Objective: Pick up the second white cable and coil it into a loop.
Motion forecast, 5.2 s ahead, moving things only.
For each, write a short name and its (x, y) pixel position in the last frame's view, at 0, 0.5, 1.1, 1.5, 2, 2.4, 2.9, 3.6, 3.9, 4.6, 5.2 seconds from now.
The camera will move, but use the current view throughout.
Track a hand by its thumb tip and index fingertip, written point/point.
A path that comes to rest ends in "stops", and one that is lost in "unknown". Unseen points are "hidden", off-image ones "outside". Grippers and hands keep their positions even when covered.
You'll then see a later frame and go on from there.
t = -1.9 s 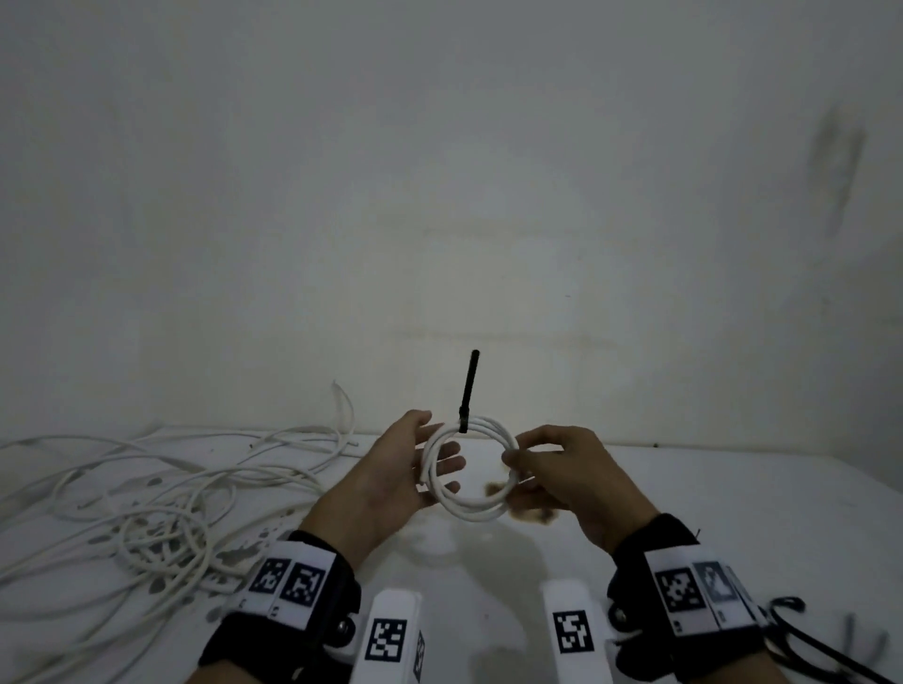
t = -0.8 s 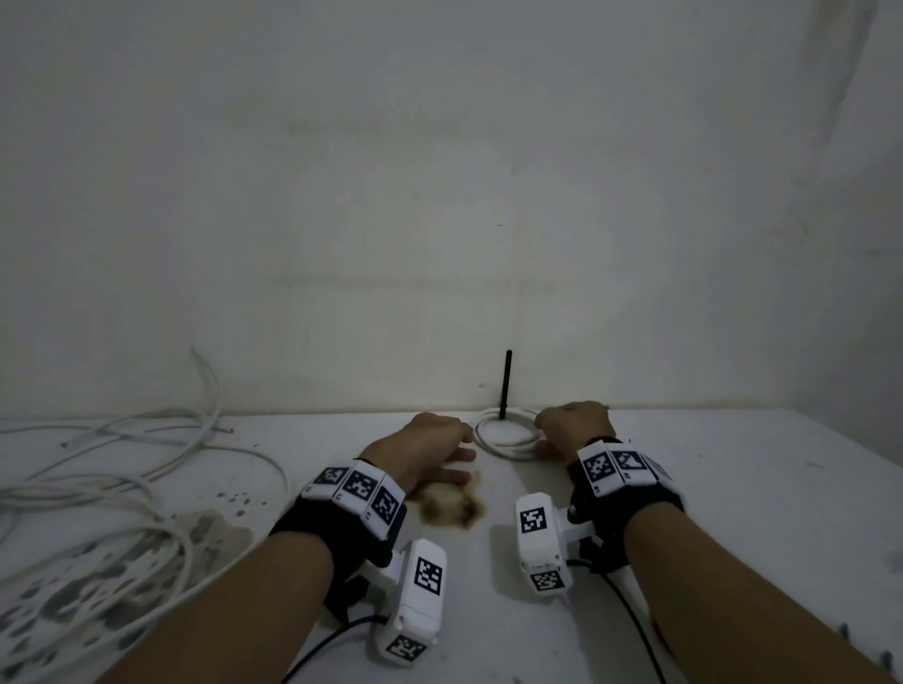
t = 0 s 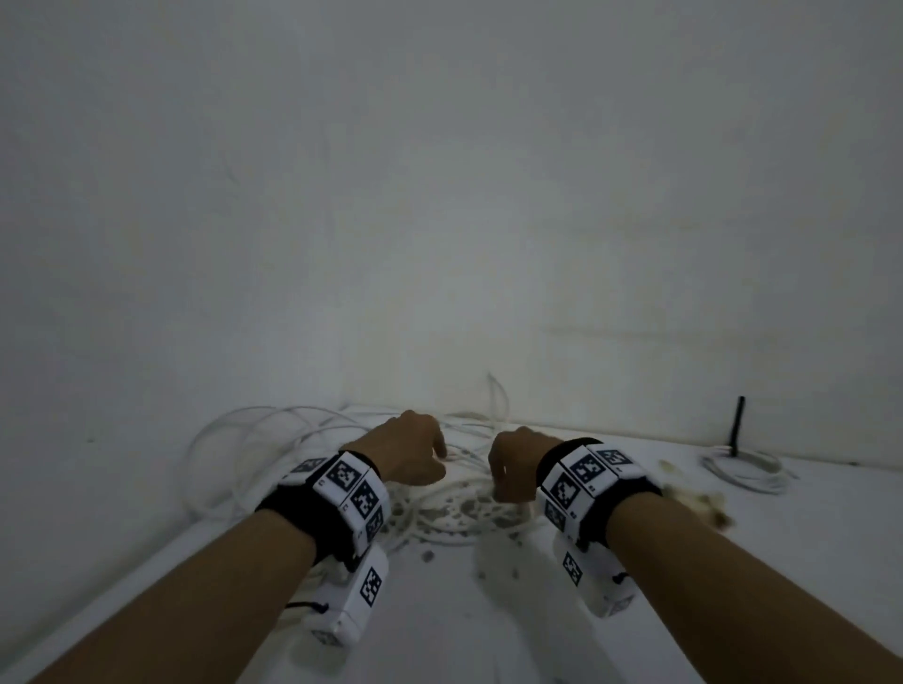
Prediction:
white cable: hidden hidden (429, 362) (503, 357) (628, 270) (564, 328) (598, 365) (652, 328) (606, 325) (614, 402) (615, 418)
left hand: (449, 468)/(451, 456) (316, 540)/(327, 515) (362, 447)/(344, 496) (503, 378)/(481, 384) (497, 410)/(477, 454) (461, 372)/(464, 388) (518, 323)/(546, 324) (568, 355)/(588, 357) (510, 355)/(523, 347) (606, 395)/(607, 423) (558, 341)/(559, 396)
right hand: (508, 491)/(519, 481) (401, 541)/(397, 511) (537, 302)/(516, 301) (501, 392)/(476, 332) (668, 274)/(660, 276) (649, 373)/(652, 404) (655, 434)/(641, 401) (719, 387)/(700, 400) (680, 379)/(663, 394) (602, 403)/(626, 405) (633, 386)/(636, 400)

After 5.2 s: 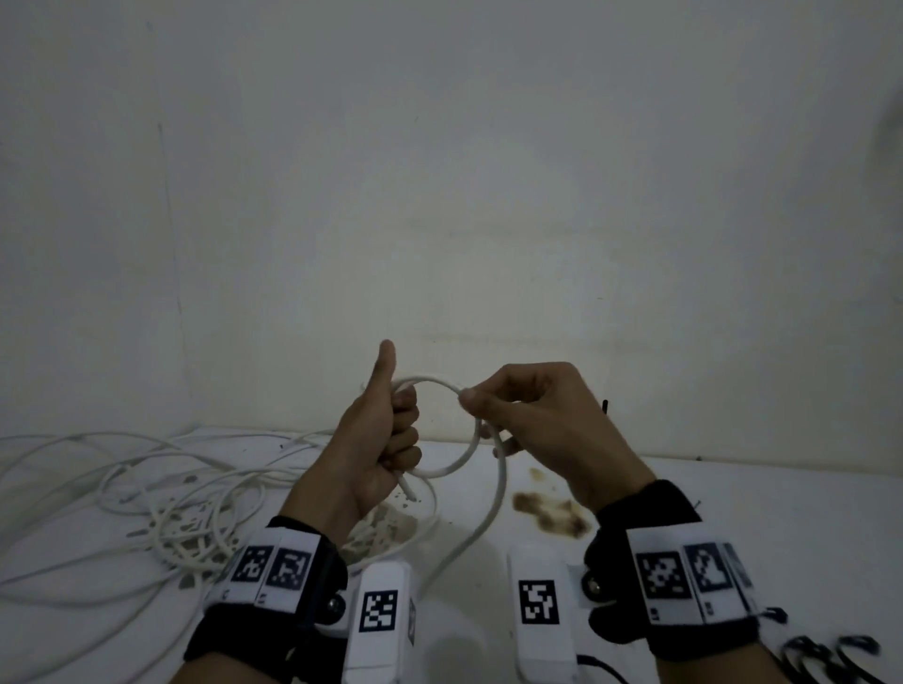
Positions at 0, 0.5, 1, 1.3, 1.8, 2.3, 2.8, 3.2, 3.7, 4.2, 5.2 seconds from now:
white cable: (449, 427) (484, 430) (457, 447) (423, 435) (393, 436) (371, 413) (394, 403) (418, 448) (451, 461) (455, 449) (433, 420)
left hand: (393, 342)/(392, 404) (467, 358)/(432, 414) (435, 382)/(397, 426) (356, 365)/(353, 409) (354, 379)/(324, 408) (312, 389)/(301, 392) (323, 387)/(319, 388) (366, 387)/(377, 393) (455, 417)/(453, 438) (439, 379)/(420, 423) (387, 381)/(400, 427)
right hand: (463, 390)/(468, 406) (511, 387)/(530, 380) (502, 416)/(532, 418) (498, 400)/(547, 410) (519, 385)/(543, 416) (512, 453)/(472, 459) (499, 421)/(494, 439) (408, 430)/(424, 473) (462, 383)/(454, 424) (486, 413)/(525, 435) (492, 408)/(495, 423)

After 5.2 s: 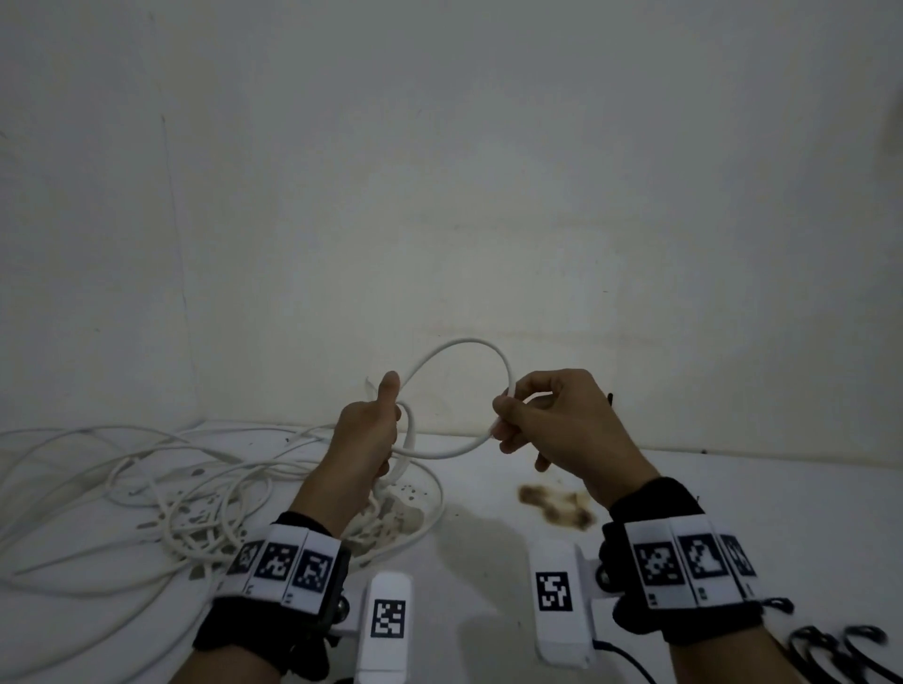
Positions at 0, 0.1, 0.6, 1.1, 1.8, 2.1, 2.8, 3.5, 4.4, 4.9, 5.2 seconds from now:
white cable: (440, 412) (440, 415) (453, 429) (466, 414) (467, 415) (426, 389) (389, 424) (397, 411) (445, 468) (446, 477) (445, 488)
left hand: (394, 373)/(407, 419) (388, 375)/(404, 421) (418, 373)/(416, 412) (420, 350)/(411, 395) (423, 359)/(416, 396) (383, 339)/(371, 370) (351, 366)/(345, 394) (398, 375)/(402, 397) (454, 397)/(479, 428) (433, 379)/(450, 452) (434, 374)/(439, 451)
right hand: (500, 400)/(503, 414) (495, 403)/(500, 417) (453, 444)/(464, 441) (466, 402)/(474, 422) (472, 395)/(480, 417) (441, 411)/(478, 425) (502, 415)/(481, 431) (402, 456)/(419, 453) (446, 428)/(456, 418) (452, 430)/(450, 423) (452, 417)/(452, 457)

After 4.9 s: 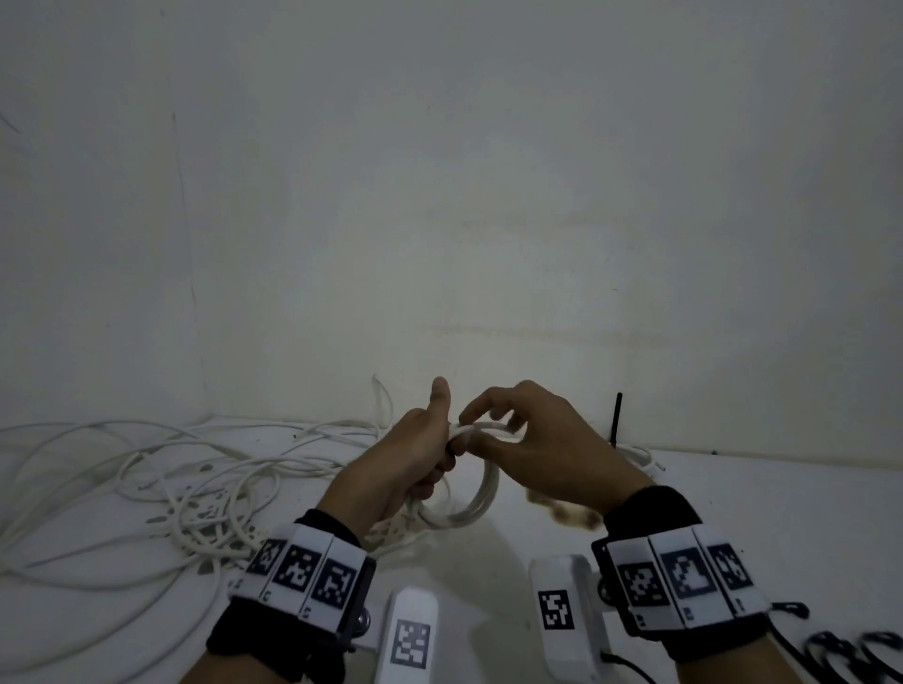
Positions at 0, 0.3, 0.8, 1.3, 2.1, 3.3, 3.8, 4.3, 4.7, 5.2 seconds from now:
white cable: (456, 475) (454, 487) (481, 449) (482, 456) (455, 444) (462, 440) (463, 447) (472, 448) (470, 433) (464, 436)
left hand: (443, 376)/(459, 450) (444, 372)/(449, 449) (465, 379)/(451, 426) (471, 377)/(445, 421) (446, 372)/(437, 414) (451, 366)/(450, 417) (460, 372)/(457, 427) (466, 360)/(446, 414) (458, 359)/(442, 402) (466, 361)/(428, 398)
right hand: (462, 428)/(460, 421) (462, 415)/(462, 456) (501, 375)/(491, 410) (496, 389)/(502, 425) (506, 415)/(483, 416) (496, 429)/(496, 410) (488, 421)/(494, 412) (474, 387)/(457, 411) (502, 352)/(498, 404) (483, 377)/(497, 413)

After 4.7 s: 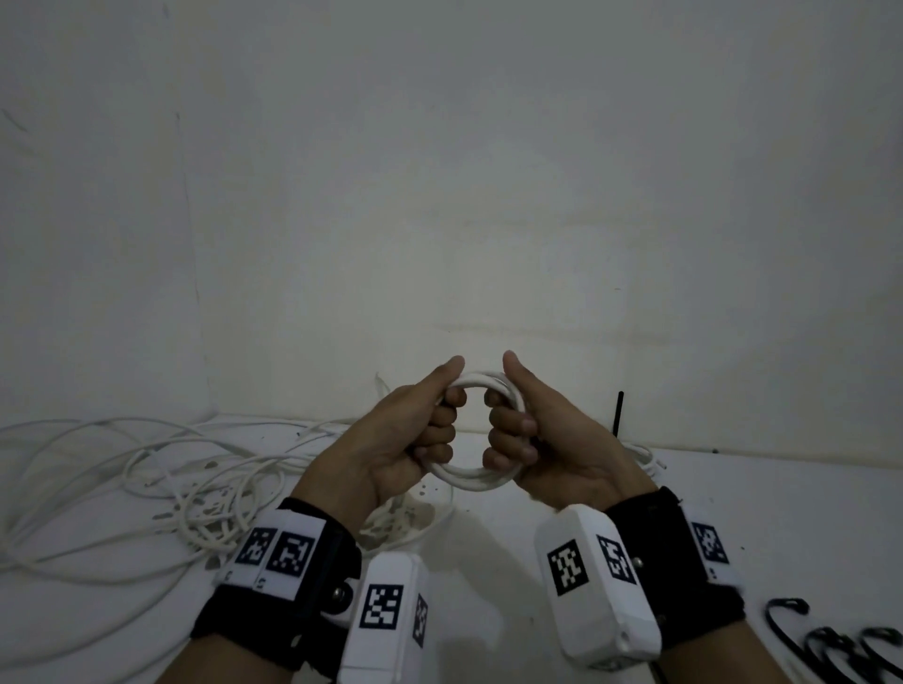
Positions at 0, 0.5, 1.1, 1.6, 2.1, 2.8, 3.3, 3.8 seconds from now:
white cable: (474, 430) (468, 433) (498, 434) (498, 442) (486, 446) (506, 465) (528, 443) (531, 438)
left hand: (462, 357)/(447, 400) (470, 359)/(433, 396) (496, 361)/(467, 414) (486, 364)/(453, 405) (473, 381)/(458, 422) (485, 382)/(508, 439) (488, 378)/(522, 426) (485, 384)/(493, 446)
right hand: (506, 350)/(502, 402) (487, 376)/(501, 410) (525, 358)/(531, 398) (518, 360)/(527, 417) (511, 365)/(501, 426) (517, 371)/(514, 419) (553, 362)/(540, 400) (557, 360)/(563, 397)

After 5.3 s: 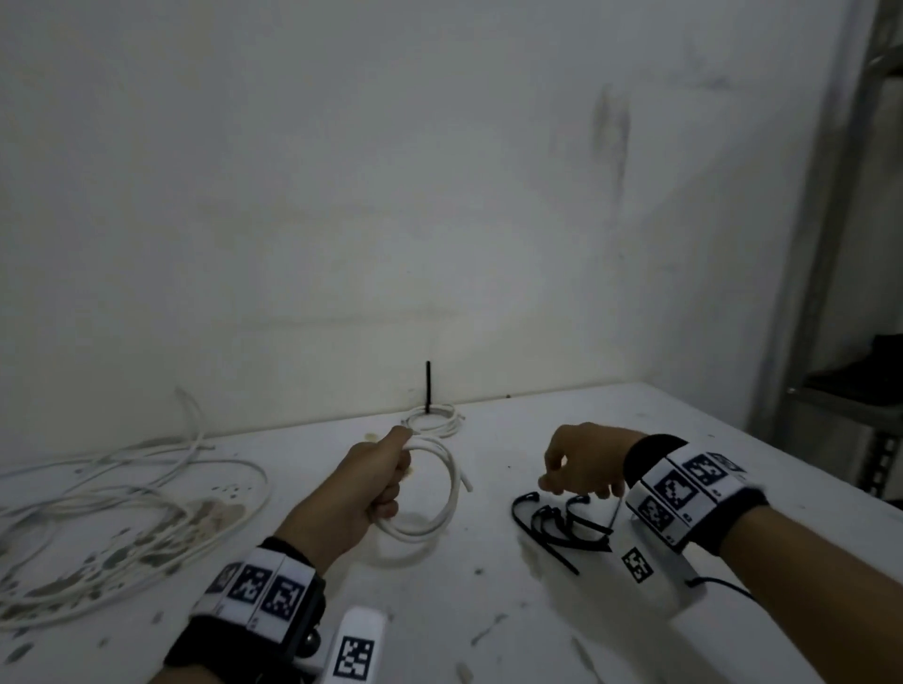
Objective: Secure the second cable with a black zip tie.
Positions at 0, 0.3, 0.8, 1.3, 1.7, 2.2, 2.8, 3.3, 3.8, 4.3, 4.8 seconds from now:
white cable: (418, 488) (491, 477) (508, 474) (388, 457) (264, 450) (250, 455) (240, 453) (231, 458) (217, 447) (226, 436) (253, 453)
black zip tie: hidden (565, 521) (578, 472) (405, 400) (266, 407) (267, 405) (265, 402) (260, 407) (246, 424) (247, 394) (274, 391)
left hand: (409, 433)/(396, 464) (479, 419)/(473, 453) (499, 417)/(493, 450) (383, 410)/(378, 444) (263, 387)/(284, 399) (257, 399)/(269, 397) (252, 392)/(260, 376) (252, 409)/(264, 393) (248, 394)/(262, 389) (232, 383)/(241, 382) (251, 398)/(265, 403)
right hand: (537, 478)/(564, 492) (565, 507)/(587, 500) (565, 419)/(575, 442) (404, 431)/(413, 427) (262, 427)/(272, 425) (272, 372)/(272, 372) (271, 369)/(267, 355) (271, 380)/(264, 367) (248, 387)/(257, 404) (262, 370)/(280, 388) (288, 344)/(303, 362)

